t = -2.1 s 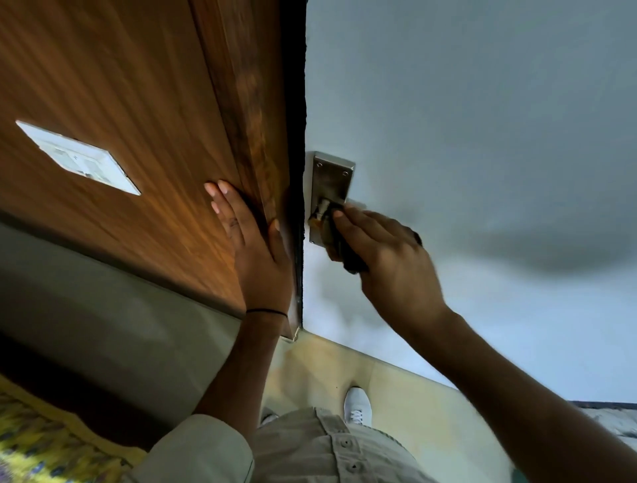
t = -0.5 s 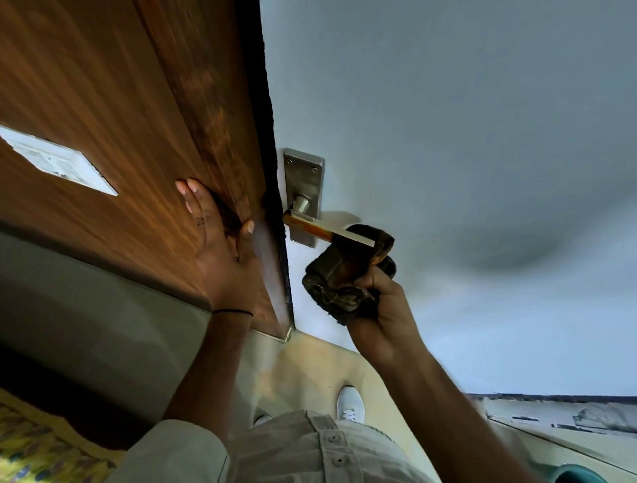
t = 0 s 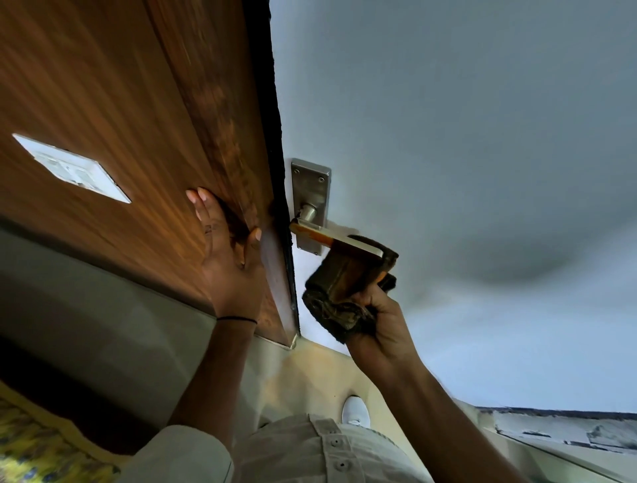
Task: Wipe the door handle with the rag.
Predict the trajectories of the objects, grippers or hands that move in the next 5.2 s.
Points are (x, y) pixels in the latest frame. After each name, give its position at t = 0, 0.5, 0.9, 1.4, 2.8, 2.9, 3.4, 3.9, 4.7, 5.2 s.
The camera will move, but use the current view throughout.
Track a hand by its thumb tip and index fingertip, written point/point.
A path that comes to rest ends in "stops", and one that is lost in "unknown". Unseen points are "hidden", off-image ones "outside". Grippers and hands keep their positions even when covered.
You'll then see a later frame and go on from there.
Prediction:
dark brown plaid rag: (345, 286) (324, 287) (312, 284) (297, 272) (389, 331) (367, 330) (300, 320) (261, 287) (329, 258) (334, 250)
left hand: (254, 225)/(196, 195) (257, 230)/(203, 199) (254, 232)/(199, 195) (255, 233)/(201, 197) (254, 237)/(197, 197) (251, 248)/(212, 205) (275, 310)/(292, 297) (266, 293)/(263, 272) (342, 278)/(321, 248) (347, 272)/(331, 248)
right hand: (341, 301)/(335, 272) (323, 298)/(311, 273) (311, 292)/(298, 271) (298, 282)/(287, 264) (400, 349)/(373, 322) (377, 340)/(354, 316) (309, 313)/(303, 298) (405, 278)/(404, 260) (386, 231)/(369, 235) (388, 232)/(372, 239)

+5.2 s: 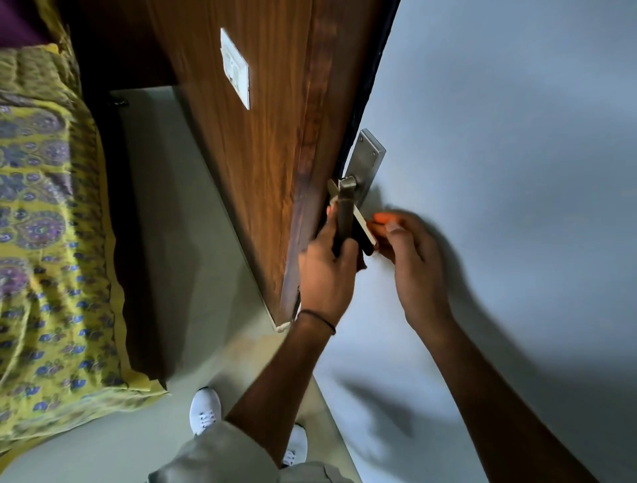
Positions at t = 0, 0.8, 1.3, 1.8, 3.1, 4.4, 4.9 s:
dark brown plaid rag: (345, 219) (359, 237) (373, 252) (382, 256) (351, 212) (341, 237) (354, 230)
left hand: (341, 241)/(344, 218) (355, 251)/(361, 237) (366, 267)/(375, 240) (380, 274)/(378, 240) (347, 218)/(347, 208) (328, 225)/(347, 217) (357, 240)/(365, 226)

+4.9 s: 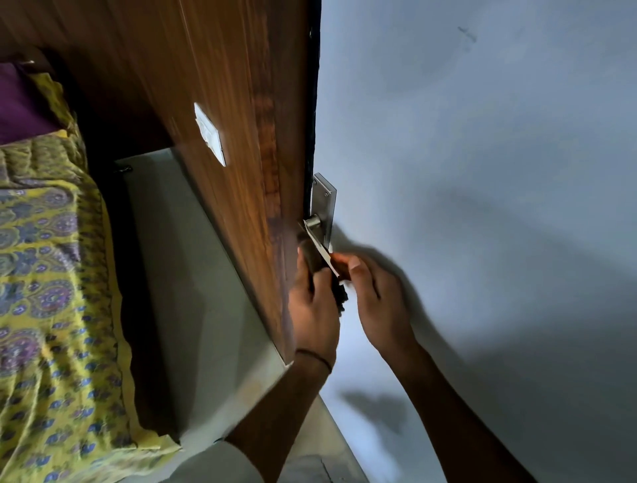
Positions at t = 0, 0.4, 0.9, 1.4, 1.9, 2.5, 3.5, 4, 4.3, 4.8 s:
dark brown plaid rag: (318, 264) (301, 221) (298, 229) (306, 237) (337, 287) (274, 283) (304, 247) (323, 281) (301, 235) (335, 281)
left hand: (322, 273)/(329, 259) (305, 226)/(293, 204) (307, 250)/(317, 223) (297, 220)/(297, 208) (335, 287)/(339, 254) (253, 272)/(278, 266) (314, 229)/(318, 240) (327, 285)/(340, 304) (303, 230)/(306, 239) (338, 297)/(329, 259)

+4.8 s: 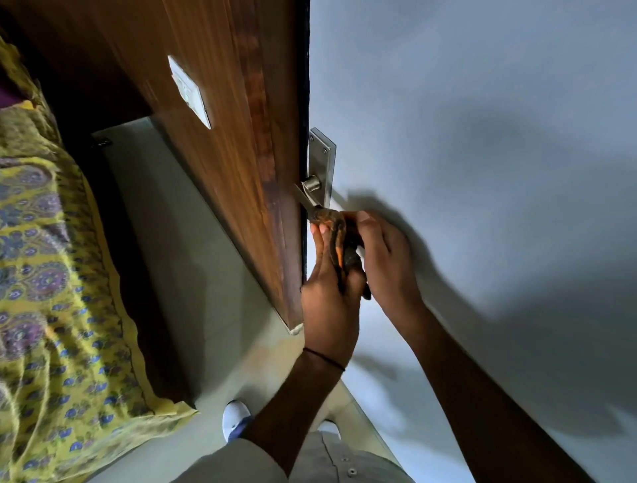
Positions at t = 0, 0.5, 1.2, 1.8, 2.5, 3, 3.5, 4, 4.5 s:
dark brown plaid rag: (340, 244) (294, 192) (335, 238) (317, 204) (299, 164) (301, 204) (311, 231) (330, 249) (323, 227)
left hand: (344, 260)/(333, 222) (290, 171)/(299, 177) (346, 241)/(332, 222) (327, 206)/(321, 184) (301, 170)/(293, 170) (302, 173)/(306, 184) (299, 211)/(311, 212) (322, 239)/(330, 235) (300, 208)/(328, 203)
right hand: (364, 218)/(338, 221) (362, 216)/(338, 219) (390, 237)/(374, 221) (390, 239)/(374, 219) (371, 233)/(348, 227) (367, 233)/(343, 232) (366, 234)/(344, 237) (379, 232)/(364, 218) (381, 226)/(368, 205)

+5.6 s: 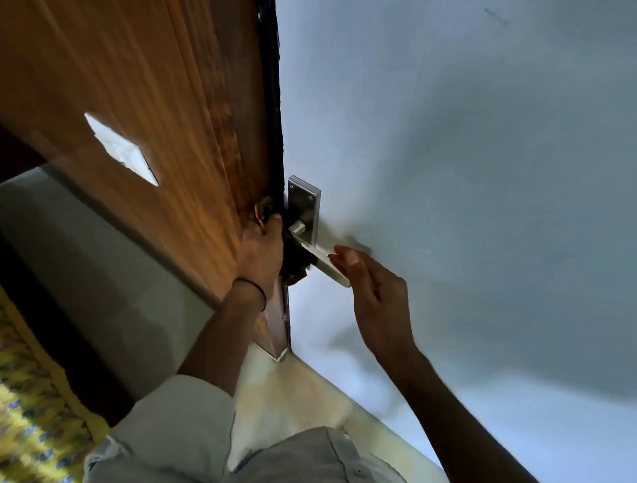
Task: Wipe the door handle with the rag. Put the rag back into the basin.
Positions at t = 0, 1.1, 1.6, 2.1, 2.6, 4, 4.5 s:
dark brown plaid rag: (286, 247) outside outside outside outside outside outside
left hand: (280, 212)/(284, 216) outside outside outside outside outside outside
right hand: (353, 253)/(334, 251) outside unknown

